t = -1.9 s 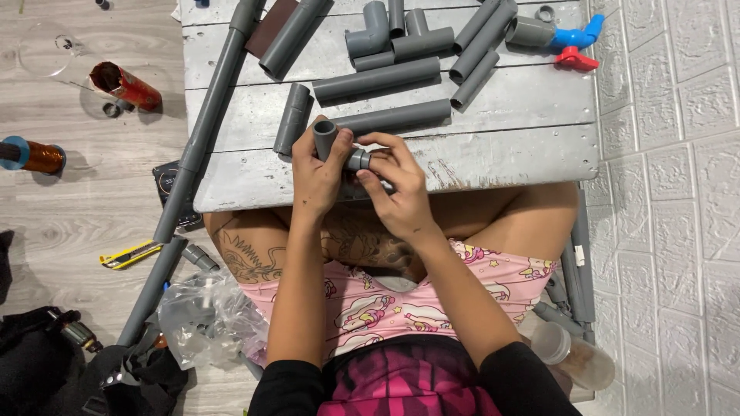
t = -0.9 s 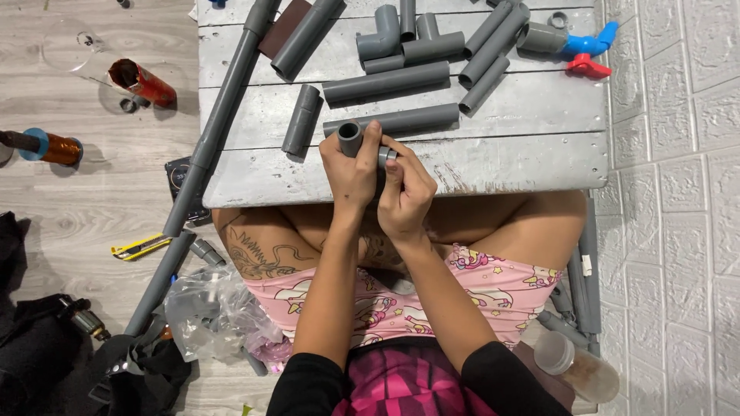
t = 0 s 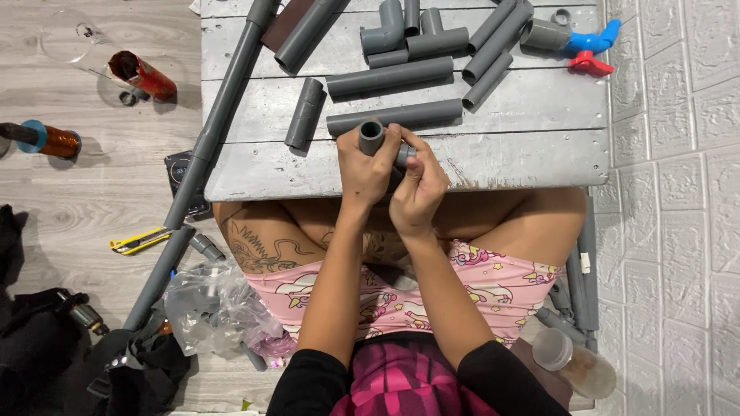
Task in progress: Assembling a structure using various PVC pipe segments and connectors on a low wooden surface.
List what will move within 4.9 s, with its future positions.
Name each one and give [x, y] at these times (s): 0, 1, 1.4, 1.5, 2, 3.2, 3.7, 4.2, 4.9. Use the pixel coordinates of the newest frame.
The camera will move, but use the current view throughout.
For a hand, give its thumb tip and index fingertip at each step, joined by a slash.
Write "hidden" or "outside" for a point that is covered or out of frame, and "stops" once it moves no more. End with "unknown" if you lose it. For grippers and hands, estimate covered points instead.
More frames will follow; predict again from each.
grey PVC tee fitting: [373, 140] [371, 143] [366, 141] [367, 137] [369, 141] [368, 120] [379, 116] [381, 119] [373, 116]
short grey PVC connector pipe: hidden hidden hidden hidden hidden hidden outside outside [433, 94]
left hand: [392, 124]/[398, 150] [387, 124]/[385, 158] [379, 122]/[382, 155] [380, 122]/[384, 154] [378, 120]/[379, 154] [384, 121]/[382, 116] [396, 122]/[392, 111] [403, 122]/[398, 111] [387, 115]/[392, 115]
right hand: [412, 159]/[390, 150] [410, 156]/[390, 158] [405, 150]/[385, 155] [404, 151]/[385, 154] [424, 146]/[399, 146] outside outside outside [441, 117]/[435, 99]

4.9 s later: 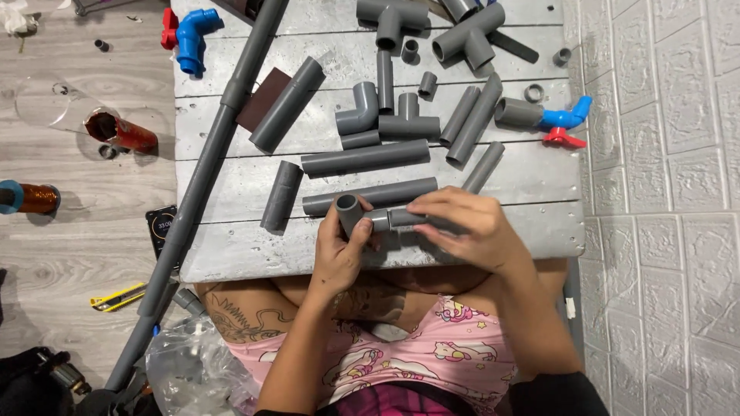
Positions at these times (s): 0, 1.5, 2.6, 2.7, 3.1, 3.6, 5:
grey PVC tee fitting: [353, 216] [362, 246] [363, 257] [362, 257] [359, 247] [362, 239] [358, 251]
short grey PVC connector pipe: [407, 217] [404, 245] [396, 255] [396, 255] [395, 248] [399, 253] hidden
grey PVC tee fitting: [409, 125] [409, 125] [409, 125] [409, 125] [419, 123] [463, 223] [431, 252]
left hand: [366, 217]/[372, 213] [393, 247]/[397, 241] [389, 264]/[412, 247] [388, 262]/[411, 247] [383, 253]/[406, 222] [375, 228]/[378, 240] [384, 233]/[376, 259]
right hand: [418, 222]/[411, 208] [442, 186]/[405, 195] [507, 137]/[498, 115] [520, 133]/[511, 110] [412, 135]/[410, 112] [448, 235]/[446, 229] [404, 239]/[417, 259]

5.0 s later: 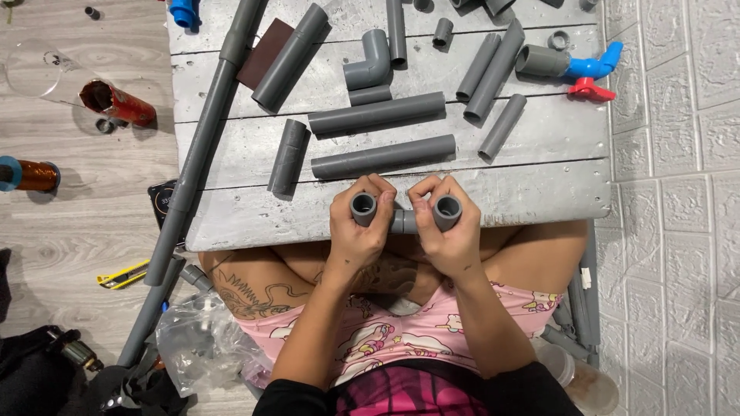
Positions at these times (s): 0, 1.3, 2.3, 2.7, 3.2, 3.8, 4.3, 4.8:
grey PVC tee fitting: [367, 210] [382, 358] [408, 224] [419, 227] [415, 258] [455, 216] [444, 208] [417, 330]
grey PVC tee fitting: [443, 213] [463, 355] [440, 281] [428, 287] [393, 295] [435, 271] [418, 268] [397, 309]
long grey PVC pipe: [220, 95] [220, 95] [203, 72] [132, 12] outside outside [19, 322] [31, 227]
left hand: [393, 191]/[385, 218] [431, 355]/[445, 318] [195, 124]/[168, 125] [144, 99]/[132, 114] [153, 196]/[191, 231] [186, 235]/[219, 276] [227, 243]/[253, 276] [17, 169]/[72, 187]
right hand: [415, 197]/[428, 218] [419, 344]/[429, 341] [448, 267]/[447, 269] [443, 284]/[433, 242] [393, 284]/[381, 224] [425, 231]/[412, 190] [418, 225]/[401, 214] [386, 345]/[384, 328]

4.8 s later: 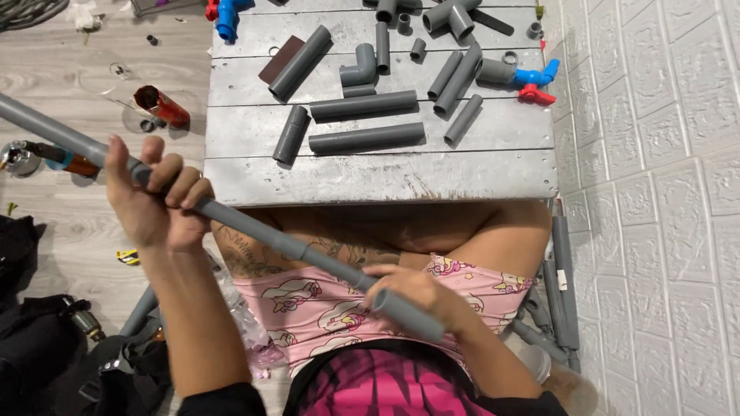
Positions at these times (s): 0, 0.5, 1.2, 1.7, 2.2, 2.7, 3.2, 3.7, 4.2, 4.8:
grey PVC tee fitting: [407, 314] [410, 368] [435, 347] [536, 219] [656, 7] [488, 18] [291, 31] [57, 46] [41, 137] outside
grey PVC tee fitting: [387, 289] [394, 316] [409, 321] [521, 253] [664, 93] [515, 70] [339, 43] [128, 10] [67, 77] hidden
long grey PVC pipe: [127, 168] [112, 228] [124, 226] [211, 256] [363, 213] [443, 150] [389, 163] [317, 187] [296, 221] [260, 187]
left hand: [113, 146]/[144, 164] [56, 230]/[115, 244] [133, 217]/[163, 251] [120, 256]/[134, 247] [128, 284]/[144, 293] [322, 307]/[336, 306] [445, 295]/[457, 294] [261, 191]/[261, 153] [254, 178]/[260, 172] [279, 182]/[284, 167]
right hand: [378, 327]/[377, 311] [371, 343]/[377, 333] [391, 319]/[403, 327] [495, 247]/[489, 244] [556, 156]/[556, 93] [437, 126]/[464, 77] [390, 234]/[390, 170] [433, 321]/[413, 272] [453, 347]/[459, 352] [425, 334]/[440, 345]

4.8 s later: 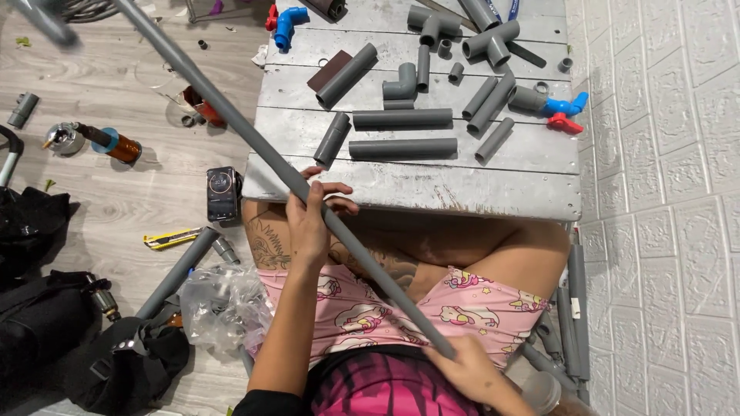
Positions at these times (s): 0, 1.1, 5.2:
grey PVC tee fitting: [42, 21] [115, 47] hidden
left hand: [314, 182]/[319, 169] [273, 184]/[284, 169] unknown
right hand: [430, 352]/[444, 365] [481, 345]/[485, 336] [426, 180]/[428, 175]

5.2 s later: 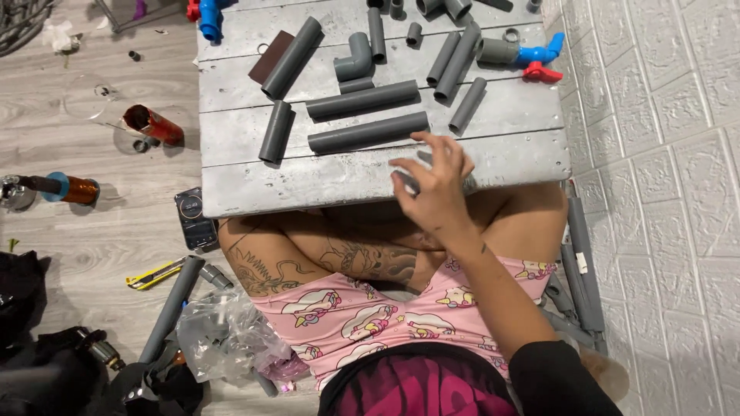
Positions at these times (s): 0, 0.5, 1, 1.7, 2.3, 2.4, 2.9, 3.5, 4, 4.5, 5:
grey PVC tee fitting: hidden [372, 225] [405, 222] [446, 74] [445, 86] [446, 86] [451, 87] [454, 89] [447, 89] stops
grey PVC tee fitting: hidden [351, 198] [371, 191] [373, 50] [376, 74] [377, 74] [381, 73] [382, 74] [379, 75] [393, 74] [392, 72]
long grey PVC pipe: hidden [143, 323] [185, 333] [323, 273] [349, 262] stops
short thin grey PVC pipe: [376, 36] [368, 34] [432, 79] [553, 164] [435, 178] [440, 178] [444, 177] [446, 160] [501, 134] [494, 122] [495, 122]
right hand: [391, 173]/[392, 167] [372, 56]/[370, 43] unknown

